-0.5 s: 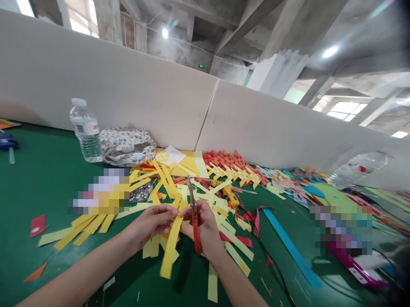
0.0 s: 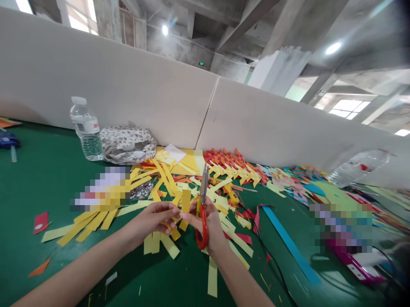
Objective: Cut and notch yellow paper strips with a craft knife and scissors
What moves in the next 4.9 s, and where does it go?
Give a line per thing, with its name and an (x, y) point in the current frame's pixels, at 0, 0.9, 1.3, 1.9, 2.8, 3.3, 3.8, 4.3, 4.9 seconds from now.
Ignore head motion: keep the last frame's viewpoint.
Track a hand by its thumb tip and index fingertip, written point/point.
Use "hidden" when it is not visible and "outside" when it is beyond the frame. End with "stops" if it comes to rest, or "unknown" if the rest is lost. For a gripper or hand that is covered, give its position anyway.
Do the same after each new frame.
red-handled scissors: (203, 209) (190, 218) (199, 210) (207, 206) (207, 205) (206, 208) (194, 215) (184, 221) (183, 220)
yellow paper strip: (183, 209) (175, 207) (170, 205) (176, 199) (177, 198) (176, 198) (168, 199) (169, 204) (169, 206)
left hand: (181, 209)/(179, 215) (182, 211)/(179, 213) (178, 206)/(170, 206) (171, 193)/(167, 195) (165, 188)/(165, 191) (177, 202)/(172, 199) (171, 195)/(166, 200) (170, 197)/(163, 198) (170, 199)/(164, 199)
right hand: (181, 219)/(195, 206) (172, 231)/(186, 215) (177, 219)/(192, 208) (187, 207)/(200, 202) (187, 206)/(201, 202) (188, 206)/(200, 202) (178, 216)/(189, 208) (174, 229)/(188, 209) (172, 231)/(187, 214)

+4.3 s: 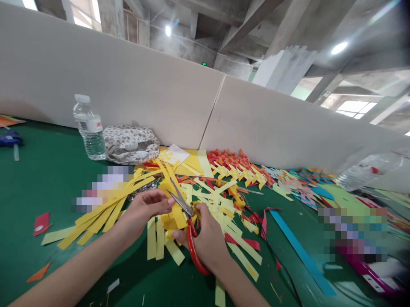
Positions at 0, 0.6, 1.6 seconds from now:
yellow paper strip: (174, 207) (175, 209) (170, 197)
right hand: (179, 233)/(193, 212) (177, 236)/(192, 217) (180, 225)/(196, 221)

